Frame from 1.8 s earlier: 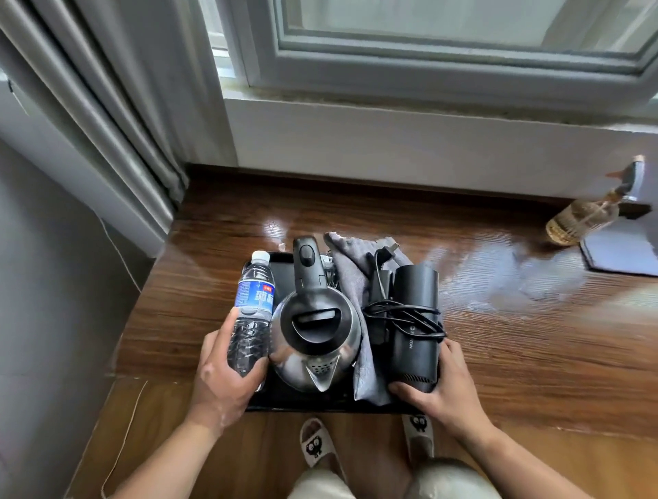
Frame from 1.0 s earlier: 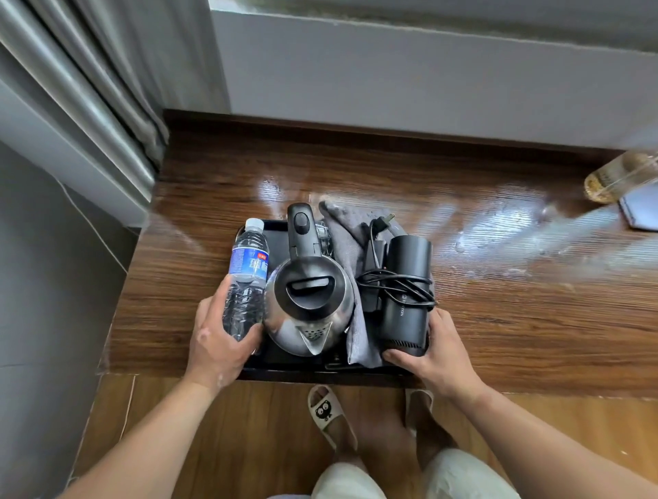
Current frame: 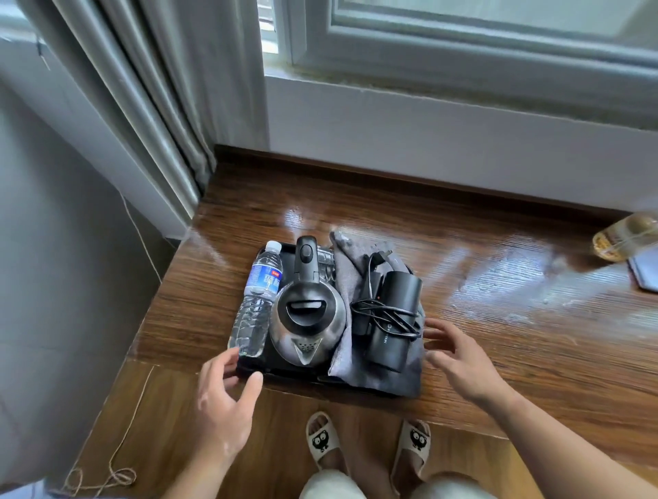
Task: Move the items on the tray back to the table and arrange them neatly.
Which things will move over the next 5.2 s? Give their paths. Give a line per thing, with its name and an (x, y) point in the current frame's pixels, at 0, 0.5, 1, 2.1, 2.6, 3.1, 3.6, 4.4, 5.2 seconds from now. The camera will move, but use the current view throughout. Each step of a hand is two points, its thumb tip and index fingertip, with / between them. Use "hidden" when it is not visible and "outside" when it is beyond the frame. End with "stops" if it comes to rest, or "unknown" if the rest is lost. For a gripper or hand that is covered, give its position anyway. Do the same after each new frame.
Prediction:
water bottle with blue label: (257, 298) (257, 298) (257, 298) (257, 298) (257, 298) (257, 298) (257, 298) (258, 303) (268, 263)
water bottle with blue label: (325, 261) (325, 261) (325, 261) (325, 261) (325, 261) (325, 261) (325, 261) (361, 275) (378, 272)
black hair dryer with wrapped cord: (390, 317) (385, 315) (393, 315) (593, 359) (615, 359) (586, 330) stops
gray drawstring bag: (347, 303) (351, 302) (360, 299) (547, 324) (560, 333) (548, 304) stops
left hand: (258, 376)/(244, 349) (369, 361)/(361, 344) (393, 355)/(369, 337) (572, 406)/(547, 378) (545, 391)/(539, 391) (419, 404)/(416, 394) (223, 367)/(225, 360) (282, 273)/(254, 269) (289, 241)/(272, 233)
right hand: (426, 354)/(420, 323) (408, 299)/(404, 301) (399, 302)/(403, 299) (577, 355)/(575, 346) (597, 360)/(592, 356) unknown

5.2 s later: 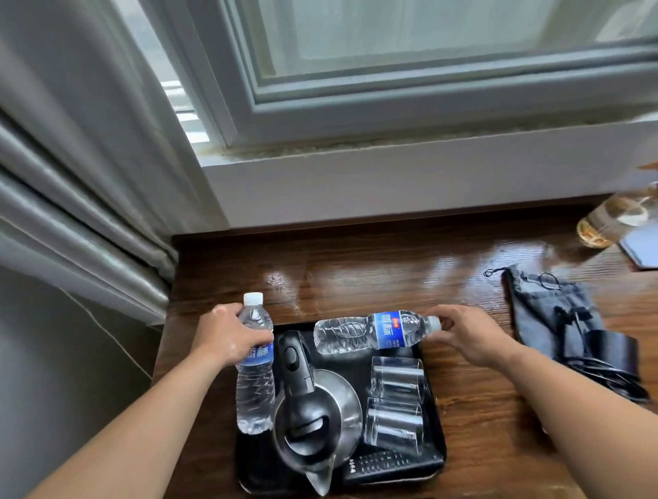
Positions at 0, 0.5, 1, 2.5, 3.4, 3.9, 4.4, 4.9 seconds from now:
water bottle with blue label: (255, 365) (297, 308) (336, 308) (371, 329) (374, 331) (371, 330) (369, 327) (367, 323)
water bottle with blue label: (375, 332) (398, 322) (408, 321) (410, 323) (412, 328) (410, 325) (411, 326) (409, 321)
left hand: (272, 332)/(252, 328) (310, 301)/(292, 283) (349, 307)/(339, 276) (383, 333)/(370, 296) (387, 329)/(374, 301) (386, 330)/(374, 303) (388, 331)/(373, 299) (279, 359)/(259, 321)
right hand: (424, 338)/(423, 317) (438, 309)/(442, 294) (421, 294)/(432, 282) (397, 327)/(405, 296) (411, 337)/(404, 302) (409, 335)/(404, 296) (411, 335)/(401, 301) (436, 403)/(435, 361)

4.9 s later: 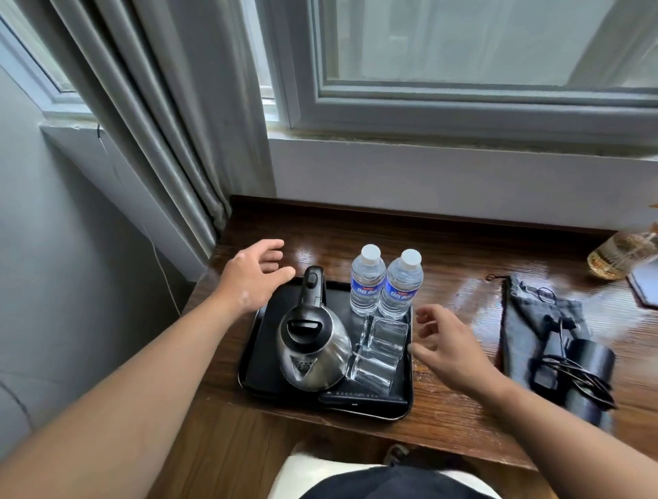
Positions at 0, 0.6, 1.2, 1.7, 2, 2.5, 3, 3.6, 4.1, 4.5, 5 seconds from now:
steel electric kettle: (313, 340) (312, 342) (285, 320) stops
clear drinking glass: (371, 369) (371, 369) (371, 369) (371, 369) (371, 369) (371, 369) (370, 371) (357, 362) (354, 360) (356, 358) (356, 343)
left hand: (292, 272)/(284, 245) (285, 384)/(283, 329) (270, 354)/(265, 300) (264, 370)/(254, 340) (304, 399)/(300, 368) (364, 386)/(355, 338) (363, 395)/(360, 351) (360, 389)/(348, 350) (357, 385)/(349, 342) (363, 383)/(356, 338) (365, 365)/(346, 328)
right hand: (407, 346)/(414, 314) (337, 366)/(341, 342) (311, 346)/(318, 321) (341, 361)/(350, 327) (410, 367)/(418, 343) (393, 349)/(406, 320) (390, 351)/(400, 317) (385, 359)/(390, 320) (386, 360)/(398, 324) (392, 366)/(403, 328) (386, 357)/(402, 321)

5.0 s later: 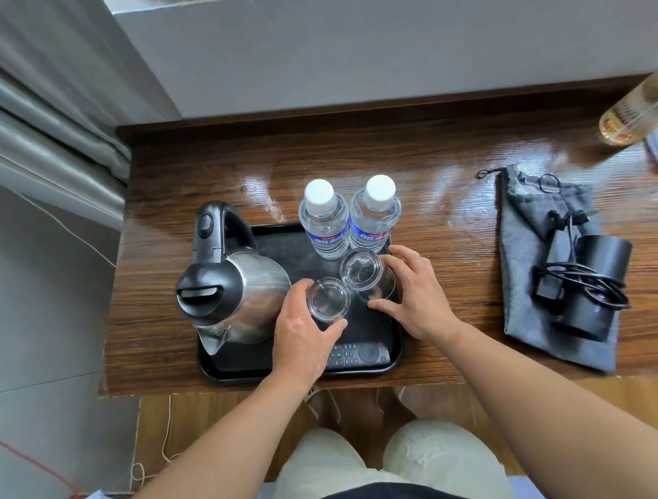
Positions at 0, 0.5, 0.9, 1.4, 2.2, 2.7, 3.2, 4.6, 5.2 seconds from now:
black tray: (300, 300) (300, 300) (300, 300) (300, 300) (300, 300) (301, 301) (291, 296) (207, 223) (206, 208)
steel electric kettle: (230, 293) (230, 293) (230, 293) (230, 293) (230, 293) (230, 293) (222, 286) (139, 204) (142, 188)
water bottle with blue label: (324, 218) (324, 218) (324, 218) (324, 218) (324, 218) (324, 218) (317, 213) (202, 126) (200, 110)
water bottle with blue label: (373, 214) (373, 214) (373, 214) (373, 214) (373, 214) (373, 214) (365, 212) (244, 120) (241, 105)
clear drinking glass: (329, 299) (321, 282) (323, 275) (324, 275) (324, 275) (324, 275) (314, 271) (216, 191) (211, 175)
clear drinking glass: (367, 274) (365, 272) (367, 272) (368, 273) (368, 273) (368, 273) (359, 271) (255, 187) (251, 172)
black remote control: (354, 355) (354, 355) (354, 355) (354, 355) (354, 355) (354, 355) (343, 343) (253, 260) (243, 243)
left hand: (345, 322)/(314, 285) (338, 301)/(307, 277) (338, 294)/(306, 267) (318, 349)/(300, 316) (282, 370)/(275, 346) (233, 383)/(193, 327) (217, 373)/(190, 319) (141, 290)/(118, 247) (141, 271)/(121, 231)
right hand: (369, 303)/(381, 256) (364, 300)/(380, 257) (365, 298)/(379, 256) (384, 328)/(389, 300) (379, 358)/(395, 319) (375, 378)/(380, 303) (360, 377)/(367, 301) (264, 276)/(271, 216) (259, 258)/(265, 205)

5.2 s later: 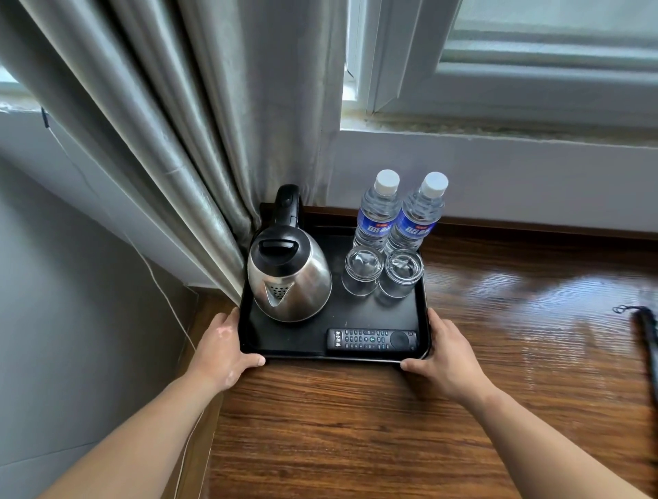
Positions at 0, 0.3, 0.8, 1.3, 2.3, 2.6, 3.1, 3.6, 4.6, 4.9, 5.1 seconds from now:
black hair dryer with wrapped cord: outside outside outside outside outside (643, 434) (635, 428) (518, 388) (514, 399) (501, 397) (486, 388)
gray drawstring bag: (651, 340) (651, 340) (651, 340) (651, 340) (651, 340) (651, 340) (651, 340) (651, 340) (651, 340) outside outside
left hand: (267, 357)/(249, 307) (265, 352)/(248, 304) (261, 349)/(245, 299) (259, 350)/(243, 342) outside/(644, 410) outside outside (619, 417)/(597, 406) (606, 426)/(606, 359) (601, 427)/(590, 372) (609, 403)/(552, 353)
right hand: (400, 365)/(410, 308) (397, 363)/(410, 305) (394, 362)/(413, 304) (430, 373)/(437, 356) outside outside outside (627, 383)/(600, 374) outside outside outside

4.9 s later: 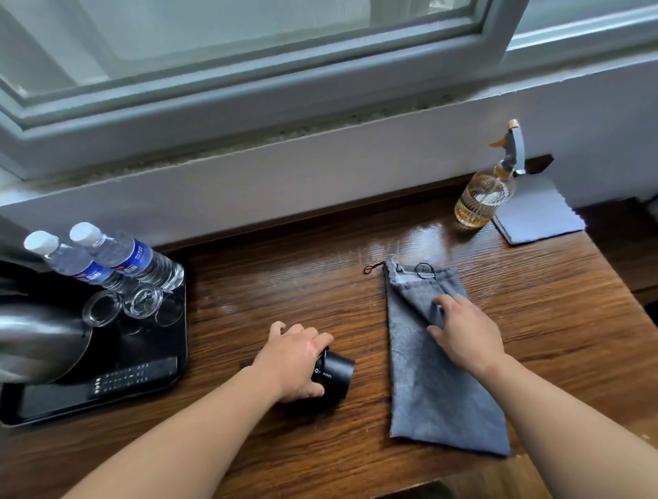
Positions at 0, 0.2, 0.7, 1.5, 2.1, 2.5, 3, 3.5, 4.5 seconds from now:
black hair dryer with wrapped cord: (319, 374) (302, 373) (298, 382) (296, 383) (301, 382) (295, 379) (298, 378) (294, 380) (337, 393)
gray drawstring bag: (440, 362) (439, 362) (422, 341) (406, 335) (414, 238) (445, 320) (459, 335) (459, 343) (464, 346)
left hand: (324, 388)/(329, 339) (323, 366)/(299, 333) (297, 357)/(275, 357) (274, 340)/(315, 337) (260, 390)/(282, 348) (273, 407)/(275, 356) (279, 409)/(273, 364) (277, 421)/(272, 378) (305, 426)/(305, 375)
right hand: (427, 326)/(433, 307) (429, 322)/(430, 304) (423, 292)/(411, 289) (442, 322)/(444, 316) (438, 243)/(430, 239) (480, 383)/(465, 372) (361, 332)/(386, 330) (388, 369)/(390, 364) (402, 361)/(409, 366)

